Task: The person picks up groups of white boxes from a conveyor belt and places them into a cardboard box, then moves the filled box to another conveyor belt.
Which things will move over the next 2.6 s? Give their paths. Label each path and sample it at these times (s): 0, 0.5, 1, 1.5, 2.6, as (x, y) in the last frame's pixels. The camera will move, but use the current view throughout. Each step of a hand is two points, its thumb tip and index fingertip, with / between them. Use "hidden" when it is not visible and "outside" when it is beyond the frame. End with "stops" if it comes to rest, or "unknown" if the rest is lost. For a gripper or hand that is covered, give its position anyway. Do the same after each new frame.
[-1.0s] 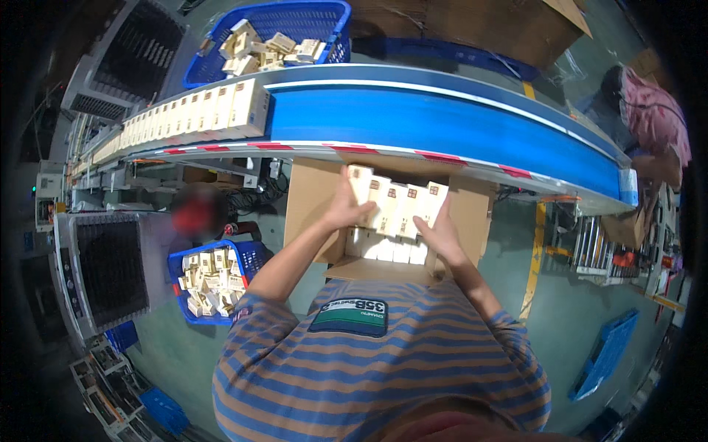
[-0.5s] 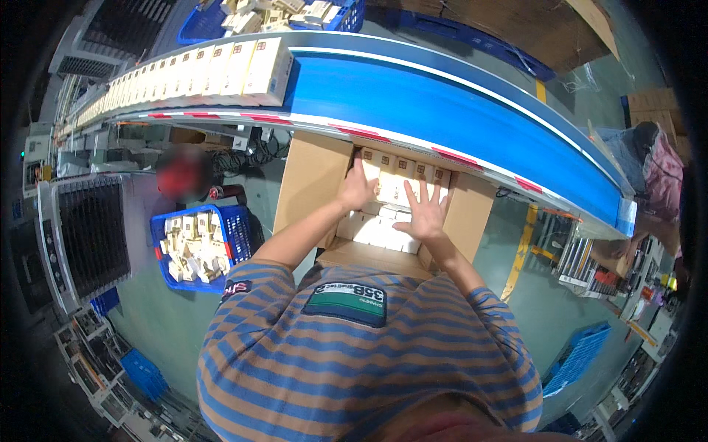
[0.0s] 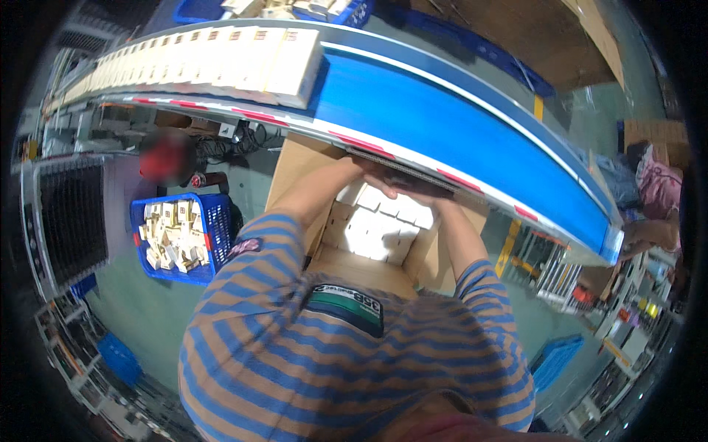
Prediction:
row of five white boxes: (388, 200) (377, 185) (346, 170) (346, 170) hidden
row of five white boxes: (254, 62) (254, 62) (254, 62) (297, 61) (333, 207)
left hand: (392, 208)/(395, 188) (358, 223)/(367, 188) (264, 103)/(244, 79) (260, 59)/(240, 38) (251, 177)/(215, 98)
right hand: (389, 192)/(392, 178) (367, 225)/(383, 193) (349, 160)/(363, 123) (327, 84)/(373, 61) (397, 267)/(481, 175)

